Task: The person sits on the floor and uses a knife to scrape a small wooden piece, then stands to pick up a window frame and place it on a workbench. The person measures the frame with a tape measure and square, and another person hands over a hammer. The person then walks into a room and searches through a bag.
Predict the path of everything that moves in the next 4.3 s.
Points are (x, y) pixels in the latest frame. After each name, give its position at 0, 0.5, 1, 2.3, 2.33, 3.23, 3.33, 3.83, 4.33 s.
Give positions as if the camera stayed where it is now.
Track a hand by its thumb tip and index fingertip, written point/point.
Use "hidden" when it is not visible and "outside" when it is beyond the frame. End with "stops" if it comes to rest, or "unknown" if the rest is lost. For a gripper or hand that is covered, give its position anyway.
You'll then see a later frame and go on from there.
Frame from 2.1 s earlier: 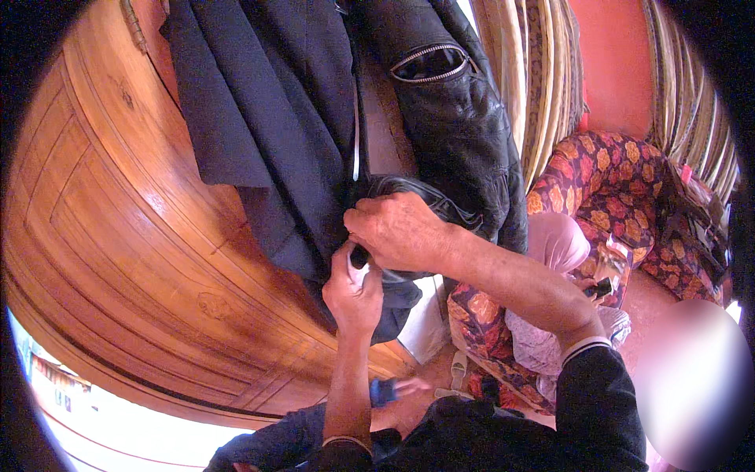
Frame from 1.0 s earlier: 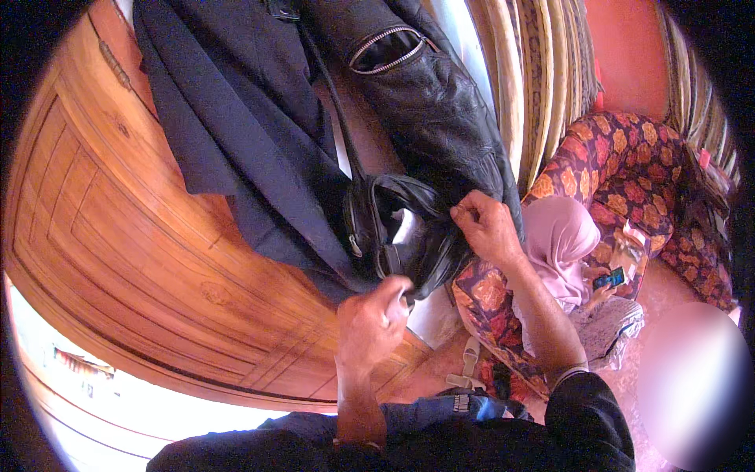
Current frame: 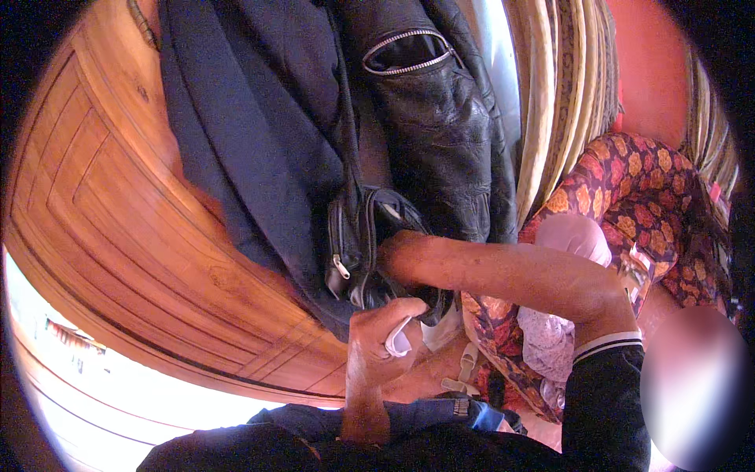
small black leather shoulder bag: (375, 250) (410, 234) (401, 241) (396, 251) (395, 250) (359, 247) (359, 247) (378, 252) (384, 248)
folded pale purple banknotes: (398, 339) (420, 337) hidden hidden hidden hidden hidden hidden hidden
left hand: (413, 320)/(421, 305) (429, 308)/(431, 305) (400, 265)/(406, 268) (426, 267)/(420, 241) (427, 267)/(421, 241) (417, 272)/(410, 253) (417, 271)/(410, 252) (424, 266)/(420, 248) (399, 257)/(413, 252)
right hand: (404, 282)/(396, 273) (412, 262)/(400, 255) (395, 256)/(381, 249) (402, 255)/(400, 253) (402, 255)/(401, 253) (369, 254)/(369, 251) (367, 254)/(367, 251) (391, 233)/(386, 227) (381, 214)/(381, 219)

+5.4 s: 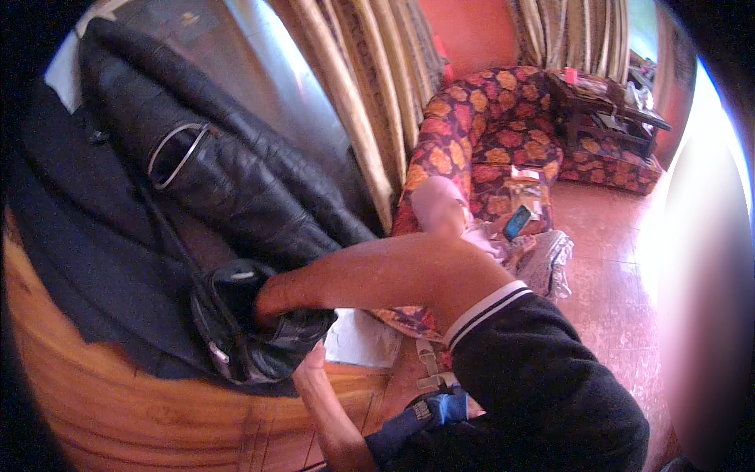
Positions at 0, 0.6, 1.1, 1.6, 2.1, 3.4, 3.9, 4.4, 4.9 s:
small black leather shoulder bag: (254, 327) (244, 331) (250, 313) (255, 315) (248, 326) (262, 326) (261, 327) (265, 321) (274, 309)
left hand: (277, 330)/(285, 316) (271, 323)/(278, 312) (270, 323)/(277, 313) (270, 335)/(276, 325) (269, 334)/(274, 320) (311, 319)/(302, 292) (298, 315)/(299, 290) (292, 320)/(297, 303) (300, 323)/(309, 328)
right hand: (262, 328)/(260, 323) (260, 327)/(257, 323) (277, 315)/(272, 311) (277, 311)/(266, 310) (270, 331)/(261, 327) (254, 303)/(241, 304) (252, 300)/(244, 302) (291, 349)/(278, 347) (304, 343)/(297, 339)

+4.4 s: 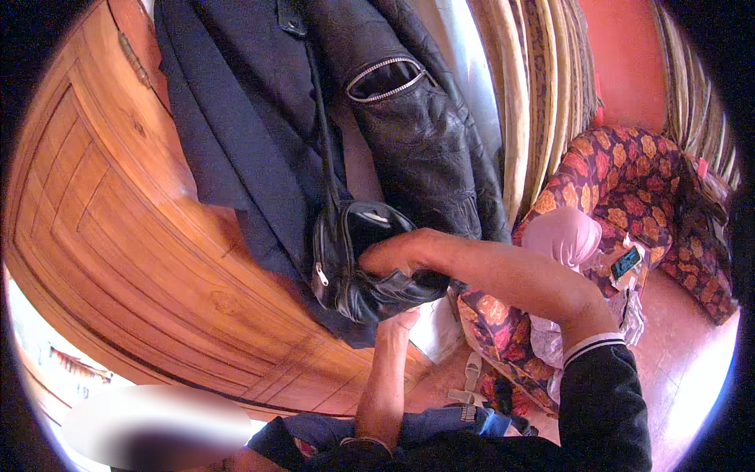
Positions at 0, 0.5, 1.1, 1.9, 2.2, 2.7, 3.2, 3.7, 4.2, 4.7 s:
small black leather shoulder bag: (369, 264) (383, 258) (413, 246) (410, 239) (413, 235) (412, 237) (415, 236) (405, 237) (412, 240) (390, 240)
folded pale purple banknotes: hidden hidden (432, 324) (430, 357) (428, 360) (445, 397) (441, 413) (375, 350) (409, 196) hidden
left hand: (390, 275)/(401, 263) (397, 282)/(405, 289) (425, 297)/(443, 288) (419, 333)/(439, 322) (407, 340)/(444, 328) (417, 377)/(466, 361) (419, 393)/(453, 372) (356, 317)/(372, 287) (425, 200)/(396, 189) (385, 227)/(373, 225)
right hand: (386, 299)/(373, 292) (398, 299)/(391, 294) (401, 241)/(399, 232) (400, 220)/(397, 207) (422, 211)/(417, 205) (421, 220)/(410, 210) (411, 201)/(412, 194) (411, 217)/(392, 211) (488, 255)/(473, 244) (542, 373)/(536, 367)

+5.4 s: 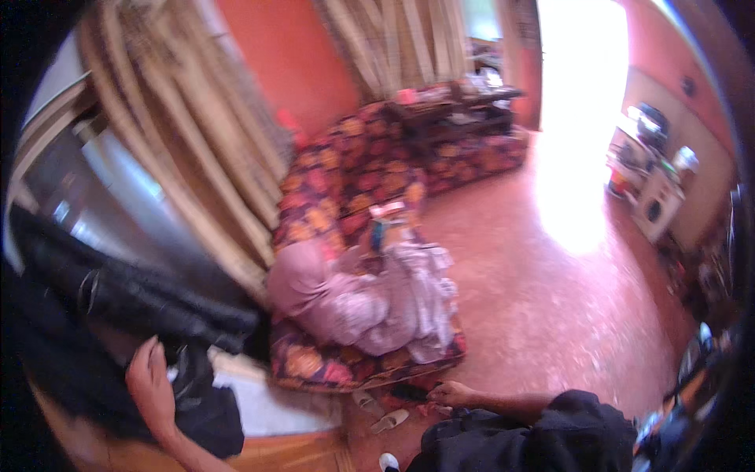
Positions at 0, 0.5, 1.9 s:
left hand: (161, 349)/(158, 342) (477, 358)/(481, 360) (600, 278)/(592, 284)
right hand: (431, 397)/(429, 396) (504, 363)/(498, 362) (619, 318)/(618, 320)

